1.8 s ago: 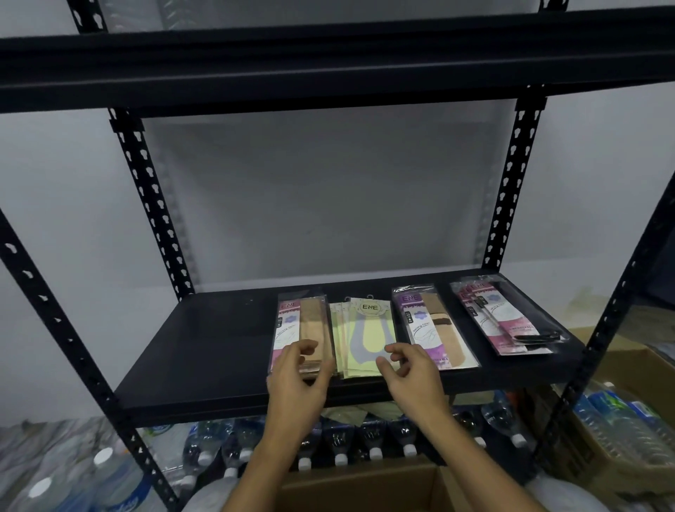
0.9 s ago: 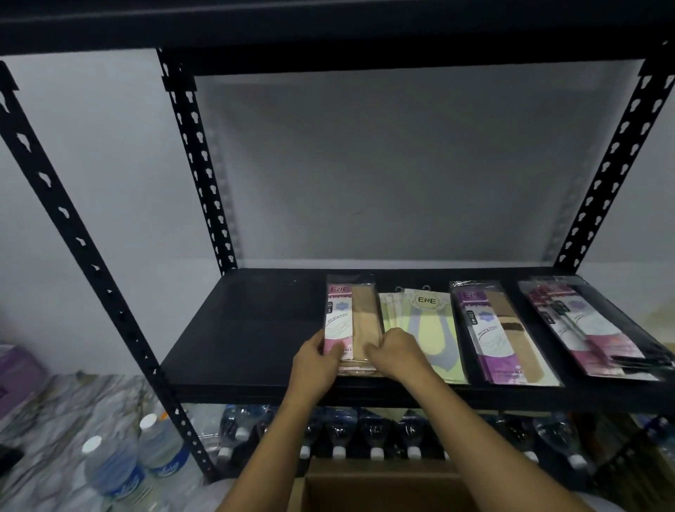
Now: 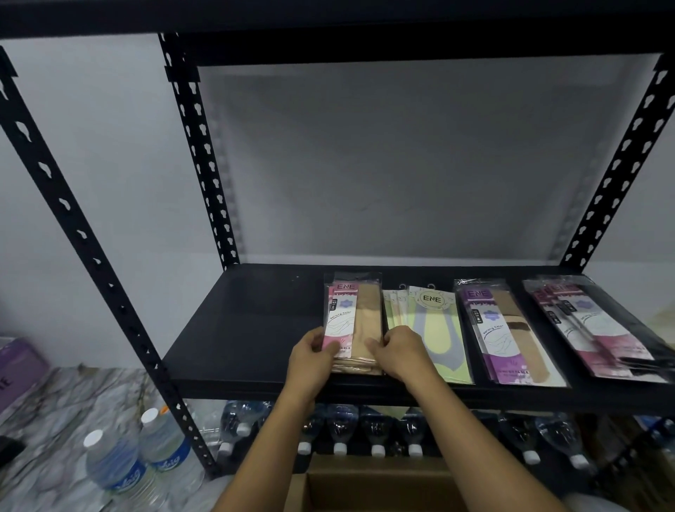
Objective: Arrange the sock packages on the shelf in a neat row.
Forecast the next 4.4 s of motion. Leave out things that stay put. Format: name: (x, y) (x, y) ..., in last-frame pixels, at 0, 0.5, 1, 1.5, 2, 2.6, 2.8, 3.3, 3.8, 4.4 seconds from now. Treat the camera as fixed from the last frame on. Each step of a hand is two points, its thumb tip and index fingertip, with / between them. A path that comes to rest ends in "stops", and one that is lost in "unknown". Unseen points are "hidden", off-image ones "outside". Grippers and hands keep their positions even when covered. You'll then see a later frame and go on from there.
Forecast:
stack of beige sock packs with pink labels: (353, 323) (354, 323) (351, 321) (310, 320) (268, 310) (267, 305) stops
left hand: (335, 344)/(334, 330) (335, 343)/(327, 330) (332, 344)/(327, 330) (288, 341)/(283, 329) (244, 331)/(240, 320) (240, 324)/(239, 311) (231, 316)/(219, 306) (380, 349)/(370, 328) (419, 362)/(399, 339) (418, 355)/(404, 337)
right hand: (367, 337)/(381, 354) (369, 345)/(372, 341) (364, 348)/(362, 342) (320, 343)/(328, 348) (278, 330)/(281, 333) (274, 321)/(277, 328) (283, 313)/(292, 313) (423, 343)/(432, 332) (446, 363)/(465, 351) (444, 356)/(448, 347)

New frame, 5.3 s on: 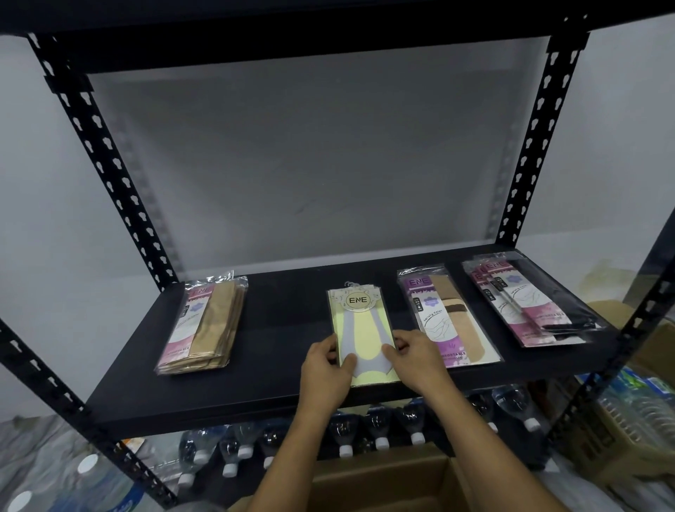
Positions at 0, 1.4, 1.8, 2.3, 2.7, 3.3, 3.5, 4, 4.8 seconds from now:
stack of yellow-green liner sock packs: (362, 334) (322, 323) (303, 313) stops
stack of tan sock packs with purple labels: (447, 318) (447, 318) (447, 318) (447, 318) (437, 317) (438, 315) (425, 313) (386, 304) (387, 306)
left hand: (350, 352)/(341, 333) (303, 347)/(301, 331) (283, 335)/(283, 320) (309, 321)/(300, 302) (431, 337)/(412, 317) (438, 346)/(432, 323) (423, 344)/(417, 322) (375, 337)/(376, 314) (456, 314)/(439, 295)
right hand: (386, 342)/(385, 338) (345, 335)/(350, 345) (326, 322)/(330, 330) (357, 309)/(368, 297) (469, 322)/(481, 309) (472, 331)/(472, 327) (457, 329)/(454, 323) (410, 319)/(412, 313) (498, 302)/(508, 290)

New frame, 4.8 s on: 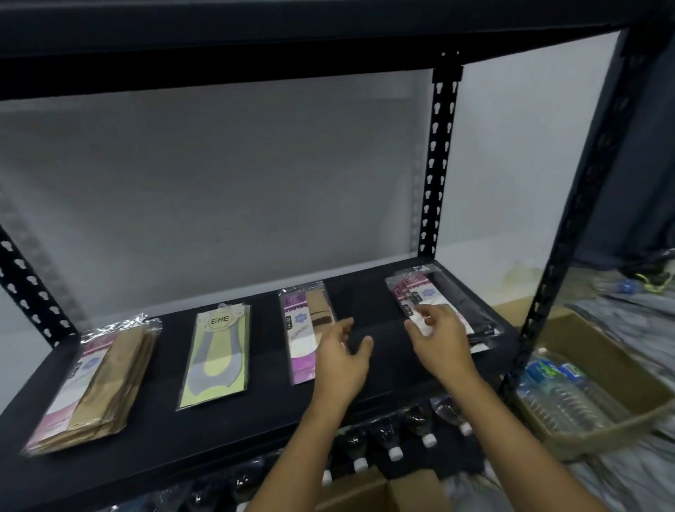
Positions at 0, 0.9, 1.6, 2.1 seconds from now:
stack of black sock packs with pink labels: (440, 304) (440, 304) (437, 308) (391, 305)
left hand: (369, 337)/(353, 319) (454, 332)/(448, 316) (458, 340)/(456, 325) (401, 329)/(399, 317)
right hand: (408, 320)/(417, 306) (472, 314)/(470, 308) (477, 314)/(468, 311) (422, 311)/(413, 310)

